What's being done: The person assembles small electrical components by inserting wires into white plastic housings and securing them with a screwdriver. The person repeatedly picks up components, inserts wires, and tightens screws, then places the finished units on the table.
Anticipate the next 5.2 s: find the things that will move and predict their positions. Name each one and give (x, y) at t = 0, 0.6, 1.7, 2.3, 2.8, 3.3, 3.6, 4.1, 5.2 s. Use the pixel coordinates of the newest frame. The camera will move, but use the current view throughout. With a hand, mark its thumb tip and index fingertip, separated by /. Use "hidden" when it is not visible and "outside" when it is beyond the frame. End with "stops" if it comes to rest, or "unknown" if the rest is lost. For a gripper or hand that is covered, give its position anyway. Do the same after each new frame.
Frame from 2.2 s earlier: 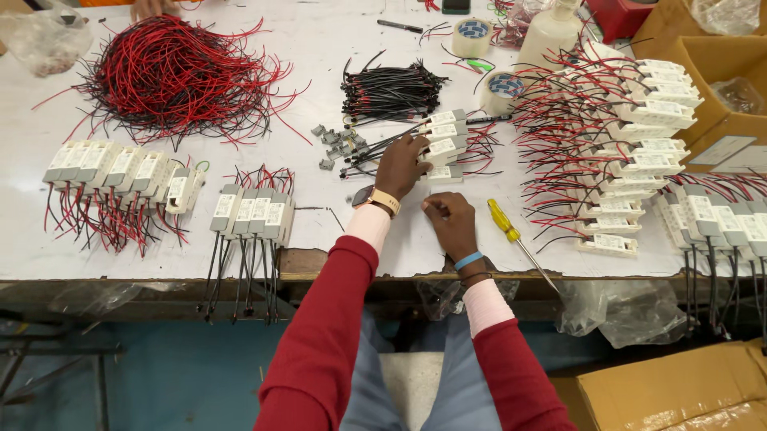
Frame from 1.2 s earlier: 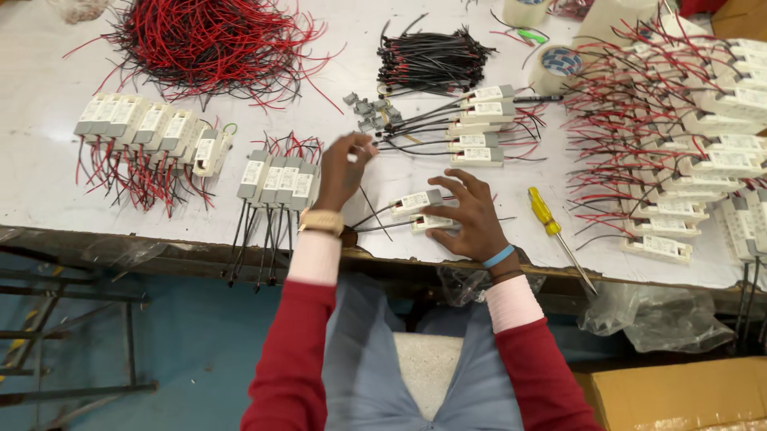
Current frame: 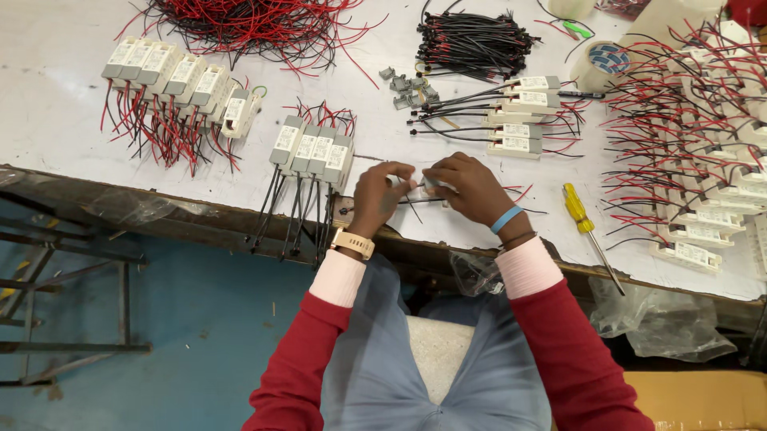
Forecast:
white wired driver module: (446, 184) (438, 178) (461, 181) (458, 178) (453, 181) (358, 123) (316, 136) (313, 141) (300, 146)
white wired driver module: (460, 201) (460, 201) (460, 201) (460, 201) (460, 201) (460, 201) (449, 211) (450, 210) (445, 257)
small gray plastic end cap: (429, 183) (427, 180) hidden hidden (434, 185) (352, 150) (311, 152) hidden hidden
left hand: (417, 184)/(414, 171) (419, 190)/(417, 180) (417, 191)/(414, 189) (420, 192)/(414, 189) (432, 203)/(433, 175) (365, 163)/(343, 154) (321, 156)/(299, 152) (327, 157)/(279, 128) (314, 151)/(287, 130)
right hand: (432, 190)/(425, 172) (427, 191)/(426, 174) (388, 131)/(390, 109) (384, 126)/(388, 101) (454, 204)/(457, 177) (465, 192)/(472, 179) (448, 226)/(452, 201) (452, 220)/(460, 198) (452, 258)/(458, 257)

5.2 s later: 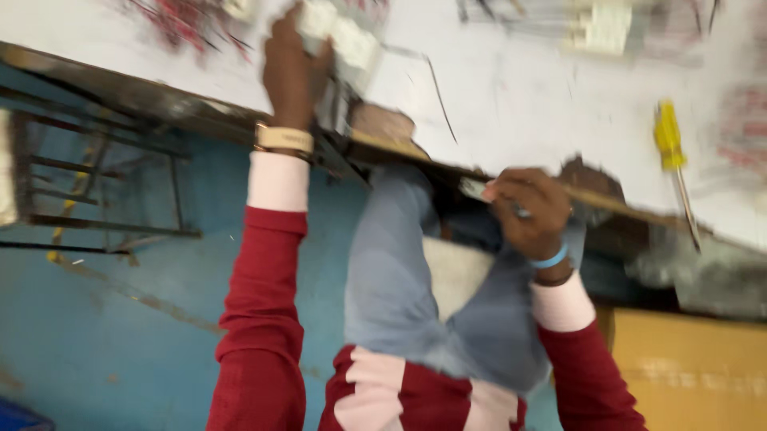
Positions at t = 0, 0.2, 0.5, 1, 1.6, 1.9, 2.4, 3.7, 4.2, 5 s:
white wired driver module: (478, 189) (450, 196) hidden hidden hidden hidden hidden (498, 135) (507, 131) (515, 126)
left hand: (330, 41)/(294, 10) (324, 51)/(295, 23) (360, 164)/(365, 156) (389, 274)/(400, 274) (381, 267)/(392, 268) (374, 276)/(382, 278) (373, 276)/(380, 279) (491, 165)/(507, 123) (490, 151)/(490, 117) (491, 151)/(492, 115)
right hand: (485, 193)/(493, 193) (465, 259)/(470, 248) (463, 253)/(466, 250) (466, 250)/(469, 248) (466, 202)/(471, 201) (474, 180)/(478, 181) (468, 186)/(471, 188) (588, 164)/(588, 148) (508, 4)/outside outside

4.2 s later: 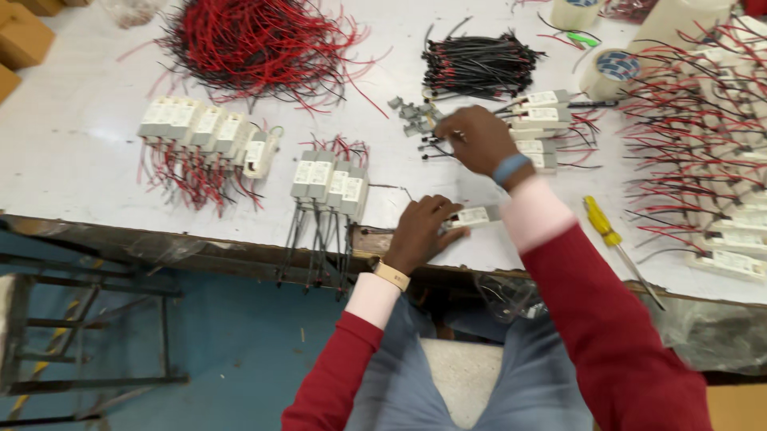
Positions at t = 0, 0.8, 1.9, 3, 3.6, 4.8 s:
white wired driver module: (475, 217) (480, 212) (473, 210) (500, 212) stops
small gray plastic end cap: (434, 127) (473, 119) (466, 211) (486, 214) stops
right hand: (454, 136)/(447, 133) (482, 119)/(474, 113) (467, 219)/(460, 203) (485, 228)/(478, 205) (482, 221)/(474, 188) (449, 151)/(450, 147)

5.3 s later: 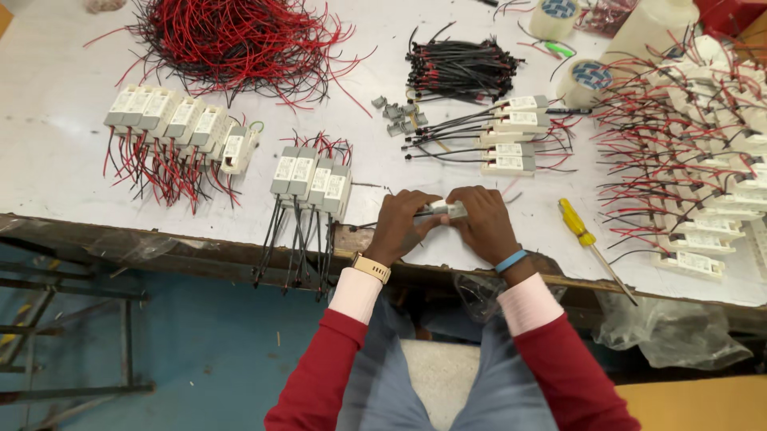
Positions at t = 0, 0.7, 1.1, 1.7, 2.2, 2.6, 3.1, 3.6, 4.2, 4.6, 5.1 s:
white wired driver module: (447, 210) (450, 208) (449, 206) (314, 176) (314, 162) (318, 170) stops
white wired driver module: (509, 150) (509, 150) (509, 150) (509, 150) (509, 150) (509, 150) (509, 150) (509, 150) (519, 146) (485, 188) (468, 207)
white wired driver module: (508, 165) (508, 165) (508, 165) (508, 165) (508, 165) (508, 165) (508, 165) (508, 165) (519, 162) (486, 200) (472, 220)
small gray plastic end cap: (439, 208) (435, 211) (433, 213) (310, 194) (308, 180) (313, 188) stops
bunch of gray plastic end caps: (399, 116) (399, 116) (399, 116) (399, 116) (399, 116) (399, 116) (400, 107) (389, 121) (386, 136) stops
left hand: (446, 218)/(439, 199) (448, 215)/(446, 200) (440, 221)/(429, 203) (326, 191)/(293, 178) (327, 179)/(271, 145) (244, 184)/(229, 171) (403, 117)/(407, 103) (404, 120)/(400, 111) (498, 157)/(501, 149) (470, 199)/(472, 193) (388, 167)/(388, 158)
right hand: (443, 219)/(453, 200) (451, 217)/(451, 197) (448, 217)/(453, 190) (458, 209)/(461, 191) (456, 208)/(460, 195) (456, 209)/(460, 198) (461, 205)/(464, 199) (465, 201)/(468, 196) (479, 196)/(481, 190) (485, 192)/(488, 180) (471, 204)/(467, 199)

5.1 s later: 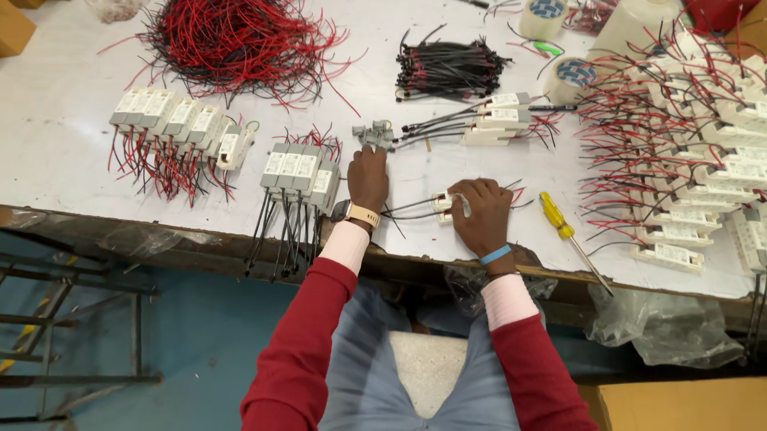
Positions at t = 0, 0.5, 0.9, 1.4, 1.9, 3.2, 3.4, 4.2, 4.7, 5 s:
white wired driver module: (453, 201) (473, 202) (473, 202) (458, 203) (454, 197) (465, 195) (458, 194) (452, 189) (337, 163) (316, 176)
small gray plastic end cap: (372, 146) (453, 191) (449, 199) (438, 201) (435, 196) (438, 194) (439, 193) (433, 191) (334, 183) (314, 193)
left hand: (381, 167)/(381, 158) (446, 191)/(447, 187) (439, 201)/(440, 195) (432, 204)/(429, 199) (432, 200)/(429, 199) (430, 202)/(422, 197) (430, 204)/(422, 199) (437, 209)/(436, 183) (359, 195)/(336, 190) (331, 199)/(311, 192)
right hand: (456, 198)/(452, 194) (447, 202)/(457, 183) (444, 209)/(451, 187) (441, 211)/(440, 193) (440, 206)/(436, 192) (402, 116)/(408, 103) (424, 91)/(423, 86) (459, 177)/(465, 167) (456, 218)/(463, 206) (455, 221)/(461, 211)

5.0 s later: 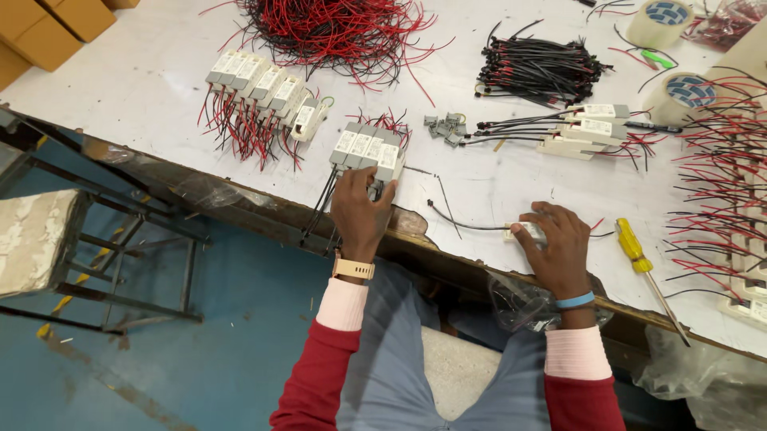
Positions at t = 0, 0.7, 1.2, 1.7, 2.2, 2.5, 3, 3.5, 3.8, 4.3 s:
small gray plastic end cap: hidden (448, 154) (453, 172) (523, 208) (515, 227) stops
left hand: (392, 184)/(375, 173) (447, 160)/(445, 148) (467, 167)/(469, 162) (509, 201)/(511, 192) (503, 225)/(504, 214) (502, 224)/(503, 213) (470, 207)/(483, 207) (471, 208)/(478, 214) (471, 208)/(479, 212) (518, 239)/(516, 218)
right hand: (514, 229)/(523, 220) (510, 245)/(521, 222) (506, 238)/(518, 214) (517, 220)/(530, 198) (516, 240)/(518, 220) (515, 240)/(517, 220) (591, 109)/(599, 99) (552, 99)/(555, 93) (494, 138)/(511, 120) (534, 229)/(542, 217)

